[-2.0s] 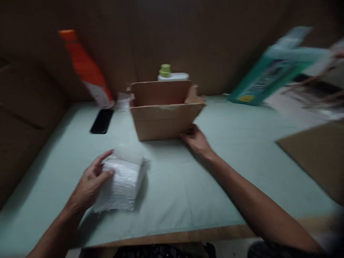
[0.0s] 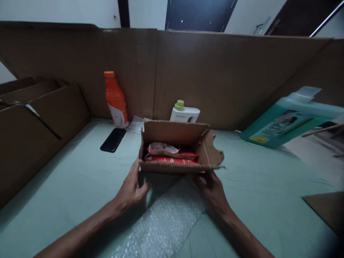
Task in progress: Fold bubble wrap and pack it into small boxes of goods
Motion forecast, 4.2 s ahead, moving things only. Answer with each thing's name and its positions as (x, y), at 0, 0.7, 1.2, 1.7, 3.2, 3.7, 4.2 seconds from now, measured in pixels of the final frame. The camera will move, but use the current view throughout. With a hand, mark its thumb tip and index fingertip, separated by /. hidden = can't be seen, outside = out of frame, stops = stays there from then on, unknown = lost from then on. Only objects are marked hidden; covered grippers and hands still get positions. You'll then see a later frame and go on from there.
small cardboard box with red and white packets: (176, 152) (172, 145) (172, 145) (169, 135) (167, 141) stops
bubble wrap strip: (164, 222) (162, 232) (162, 241) (159, 240) (159, 240) (161, 230) (161, 225)
left hand: (149, 180)/(146, 155) (137, 232)/(146, 207) (136, 244)/(143, 213) (144, 167)/(140, 142) outside outside outside/(148, 237)
right hand: (192, 172)/(193, 167) (202, 201)/(195, 191) (195, 183)/(197, 169) (185, 154)/(186, 147) outside outside outside

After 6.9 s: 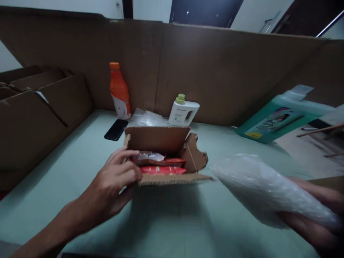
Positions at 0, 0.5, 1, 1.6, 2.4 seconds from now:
small cardboard box with red and white packets: (163, 159) (155, 183) (154, 172) (160, 186) (73, 153)
left hand: (134, 177)/(143, 182) (120, 210)/(132, 212) (113, 215)/(98, 181) (123, 207)/(122, 179) (21, 166)/(56, 160)

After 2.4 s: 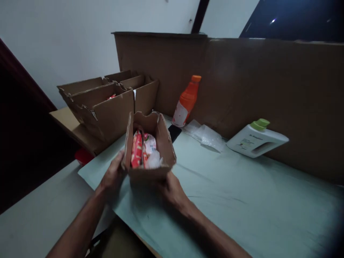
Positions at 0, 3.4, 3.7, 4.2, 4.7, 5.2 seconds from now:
small cardboard box with red and white packets: (149, 149) (151, 107) stops
small cardboard box with red snack bags: hidden (228, 206) (215, 207) (210, 202) (205, 197) (221, 199)
bubble wrap strip: (211, 138) (211, 138) (211, 138) (221, 139) outside outside
left hand: (124, 148)/(134, 149) (177, 209)/(184, 199) unknown

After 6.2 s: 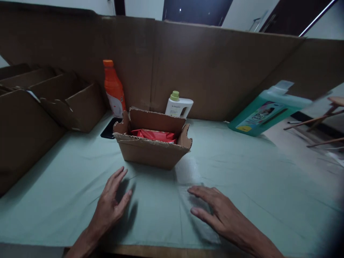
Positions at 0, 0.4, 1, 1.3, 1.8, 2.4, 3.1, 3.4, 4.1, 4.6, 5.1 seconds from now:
small cardboard box with red snack bags: (152, 141) (153, 140) (160, 128) stops
bubble wrap strip: (193, 192) (197, 218) (193, 200) (194, 206) (152, 219) (152, 198) (148, 197) (149, 193) (150, 205) (151, 207) (156, 217)
left hand: (128, 190)/(128, 172) (130, 153)/(127, 140) (164, 230)/(172, 205) (183, 230)/(182, 228) outside (141, 206)/(148, 191) (138, 226)/(145, 207) (140, 218)/(144, 200) (141, 215)/(145, 195) (138, 205)/(136, 179) (144, 212)/(151, 208)
right hand: (195, 200)/(189, 190) (172, 158)/(172, 150) (195, 179)/(189, 175) (197, 171)/(191, 170) (159, 156)/(154, 151) (171, 214)/(169, 194) (164, 223)/(159, 214) (160, 225)/(154, 216) (159, 216)/(154, 205) (160, 203)/(160, 200) (166, 215)/(161, 194)

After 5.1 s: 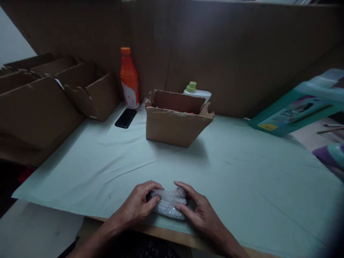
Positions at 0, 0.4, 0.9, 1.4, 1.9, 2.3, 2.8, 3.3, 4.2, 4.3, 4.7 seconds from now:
small cardboard box with red snack bags: (176, 120) (176, 120) (170, 141) (170, 166) (176, 160) (172, 162) (173, 155) (204, 152) (103, 150) (99, 150) (70, 134)
bubble wrap strip: (169, 203) (181, 187) (184, 174) (191, 149) (143, 151) (140, 151) (82, 134) stops
left hand: (157, 197)/(163, 195) (163, 127)/(170, 108) (149, 153)/(156, 155) (121, 175)/(133, 170) (120, 172)/(131, 167) (122, 169)/(132, 165) (116, 174)/(104, 152) (160, 176)/(151, 145) unknown
right hand: (178, 203)/(173, 184) (191, 186)/(189, 174) unknown

